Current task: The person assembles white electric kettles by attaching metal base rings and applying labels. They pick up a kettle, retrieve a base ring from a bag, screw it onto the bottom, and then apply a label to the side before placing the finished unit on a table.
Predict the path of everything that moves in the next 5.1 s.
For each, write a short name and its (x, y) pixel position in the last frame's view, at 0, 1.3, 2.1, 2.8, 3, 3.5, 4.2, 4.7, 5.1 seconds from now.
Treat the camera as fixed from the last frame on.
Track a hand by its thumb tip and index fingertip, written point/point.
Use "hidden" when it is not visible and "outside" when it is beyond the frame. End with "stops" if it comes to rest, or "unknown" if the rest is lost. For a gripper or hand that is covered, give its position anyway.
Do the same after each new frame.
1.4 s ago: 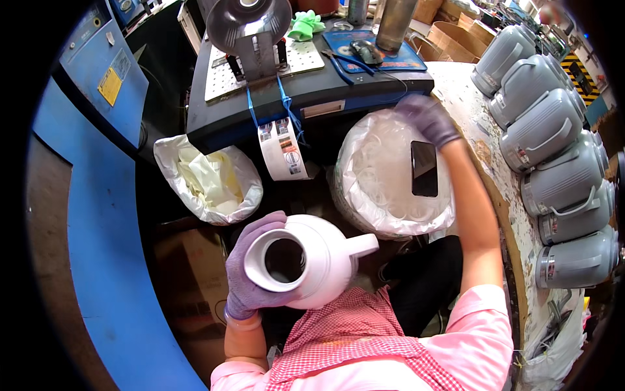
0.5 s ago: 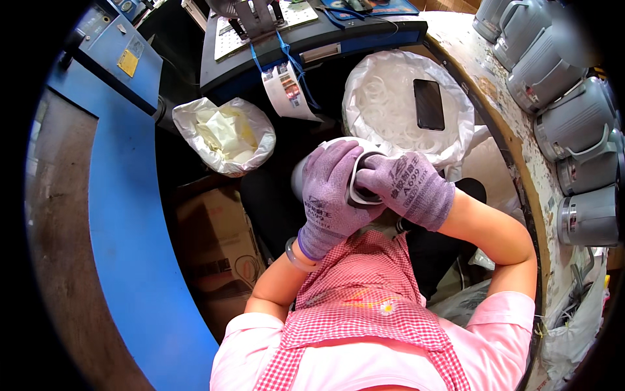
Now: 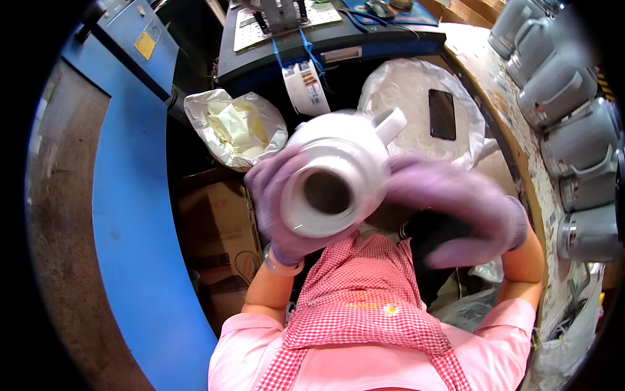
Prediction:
white kettle body: (334, 171) (356, 173) (361, 176) (376, 114) outside outside outside stops
white kettle body: outside outside outside outside outside (168, 50) (346, 204) (400, 227) (403, 228)
printed sticker label: hidden (389, 115) (392, 128) hidden hidden hidden hidden hidden hidden
left hand: (353, 212)/(304, 156) (344, 243)/(308, 210) (345, 241)/(315, 208) (216, 65)/(234, 54) (232, 8)/(218, 7) (217, 107)/(200, 98) (236, 202)/(249, 125) (295, 177)/(293, 115) (313, 194)/(296, 127)
right hand: (427, 237)/(408, 185) (412, 117)/(411, 123) (410, 116)/(416, 112) (455, 118)/(451, 98) (443, 32)/(438, 36) outside (339, 224)/(325, 147) (567, 278)/(571, 281) (568, 267)/(577, 268)

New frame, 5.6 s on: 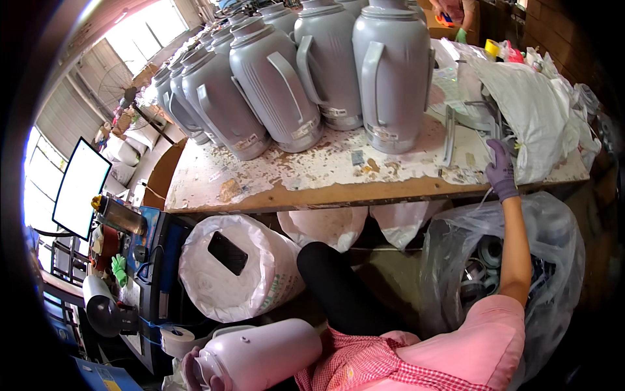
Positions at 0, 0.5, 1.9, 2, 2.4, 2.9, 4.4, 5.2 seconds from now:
white kettle body: (256, 356) (257, 377) outside outside (317, 375) (254, 378) (243, 366) (257, 368)
U-shaped plastic carry handle: hidden hidden (207, 349) (203, 352) (243, 327) (242, 324) outside outside
metal-banded base ring: hidden hidden hidden hidden hidden hidden (337, 355) (282, 310)
left hand: (214, 374)/(186, 353) outside/(190, 375) outside outside (280, 389)/(286, 379) outside/(224, 380) outside outside
right hand: (493, 163)/(489, 142) (469, 127)/(477, 114) (260, 366)/(246, 350) (258, 359)/(243, 351) (297, 307)/(282, 333) (278, 362)/(250, 351) (372, 361)/(338, 349) (317, 345)/(294, 310)

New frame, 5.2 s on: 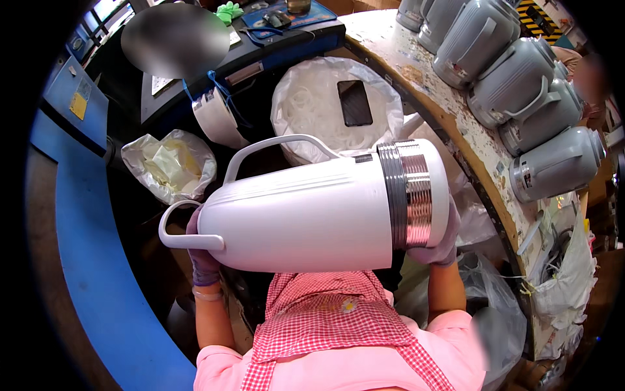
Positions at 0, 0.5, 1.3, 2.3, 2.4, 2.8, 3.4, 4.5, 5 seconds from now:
white kettle body: (298, 215) (326, 195) (315, 207) (468, 91) (471, 55) (439, 16) hidden (425, 17) (425, 17)
white kettle body: (183, 311) (183, 311) (183, 311) (183, 311) (183, 311) (183, 311) (190, 315) (311, 247) (322, 226)
U-shaped plastic carry handle: (164, 227) (145, 213) (135, 235) (365, 81) (421, 27) hidden hidden hidden hidden
metal-banded base ring: (415, 194) (453, 184) (400, 183) (391, 172) (415, 109) hidden hidden (410, 52) (410, 52)
left hand: (200, 225)/(206, 206) (193, 222)/(195, 188) (222, 257)/(172, 217) (246, 193)/(273, 180) (204, 193)/(231, 173) (177, 255)/(183, 244) (190, 317)/(175, 327) (346, 242)/(358, 163) (355, 234)/(358, 167)
right hand: (406, 248)/(425, 204) (440, 209)/(433, 186) (447, 173)/(412, 157) (527, 150)/(501, 133) (525, 107)/(504, 90) (453, 37)/(454, 31) (387, 109)/(388, 96) (356, 248)/(352, 202) (380, 153)/(370, 155)

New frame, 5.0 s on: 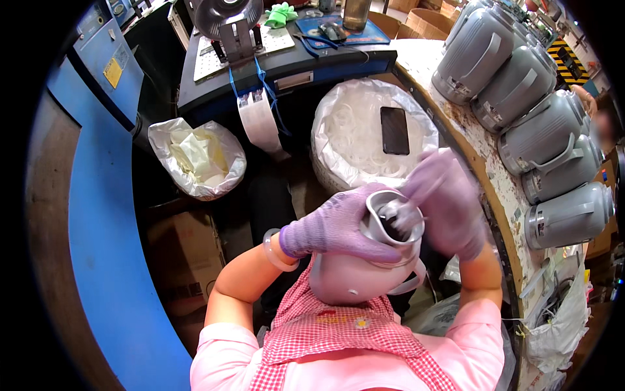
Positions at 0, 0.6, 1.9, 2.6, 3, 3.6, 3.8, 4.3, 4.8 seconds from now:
white kettle body: (366, 254) (274, 201) (317, 213) (304, 190) (313, 200) (311, 196) (317, 189) (310, 193) (313, 194)
printed sticker label: hidden hidden hidden hidden hidden (265, 118) (362, 122) (338, 135) (341, 142)
left hand: (390, 263)/(401, 201) (279, 233)/(258, 172) (356, 238)/(343, 194) (306, 262)/(279, 230) (308, 262)/(282, 232) (307, 261)/(278, 232) (308, 261)/(276, 234) (302, 261)/(268, 233) (304, 260)/(273, 230)
right hand: (431, 195)/(422, 195) (374, 69)/(381, 62) (355, 240)/(350, 232) (306, 126)/(298, 110) (281, 143)/(273, 134) (282, 131)/(281, 124) (380, 126)/(380, 126) (360, 137)/(358, 141) (363, 143)/(378, 136)

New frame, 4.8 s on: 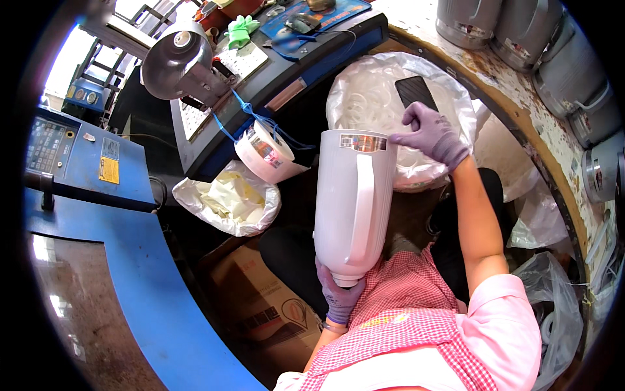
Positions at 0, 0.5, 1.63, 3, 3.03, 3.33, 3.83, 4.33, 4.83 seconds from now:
white kettle body: (176, 61) (176, 61) (158, 231) (451, 310) (449, 320) (477, 350) (436, 363) (423, 322) (451, 326)
white kettle body: (353, 205) (334, 205) (194, 49) (177, 60) stops
U-shaped plastic carry handle: hidden hidden hidden hidden hidden (548, 182) (370, 219) (438, 222) (367, 254)
printed sticker label: (363, 143) (340, 120) hidden hidden hidden hidden hidden hidden hidden
left hand: (363, 273)/(322, 258) (322, 284)/(276, 260) (232, 261)/(214, 261) (357, 318)/(308, 259) (362, 326)/(315, 266) (406, 365)/(385, 335) (392, 381)/(378, 369) (399, 312)/(409, 282) (413, 331)/(392, 288)
right hand: (388, 137)/(401, 121) (396, 116)/(377, 85) (215, 29)/(222, 22) (604, 262)/(606, 261) (603, 265)/(605, 265) (537, 241)/(522, 260) (427, 260)/(407, 238) (489, 253)/(454, 248) (473, 324)/(459, 303)

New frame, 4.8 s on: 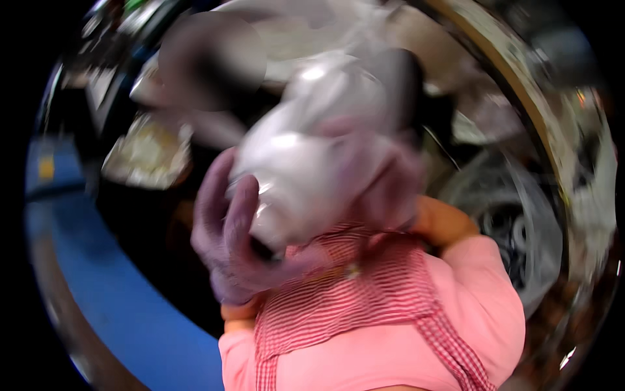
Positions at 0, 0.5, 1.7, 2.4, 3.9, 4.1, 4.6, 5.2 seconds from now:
white kettle body: (308, 156) (322, 159) (254, 157) (257, 124) (373, 145) (486, 52) hidden hidden
U-shaped plastic carry handle: (219, 117) (131, 180) (150, 230) (112, 251) (110, 61) (407, 70) hidden hidden
metal-banded base ring: hidden hidden (392, 109) (437, 53) (449, 211) (434, 182) outside outside
printed sticker label: hidden (392, 121) hidden (391, 26) (468, 213) (479, 125) outside hidden
left hand: (307, 209)/(247, 145) (208, 191)/(196, 149) (182, 215)/(187, 200) (158, 209)/(160, 179) (190, 221)/(110, 146) (375, 203)/(384, 122) (163, 157)/(169, 116) (159, 243)/(162, 228)
right hand: (381, 177)/(338, 142) (484, 234)/(485, 235) (438, 121)/(409, 104) (458, 64)/(422, 61) (460, 165)/(428, 148) (549, 160)/(517, 152) outside unknown

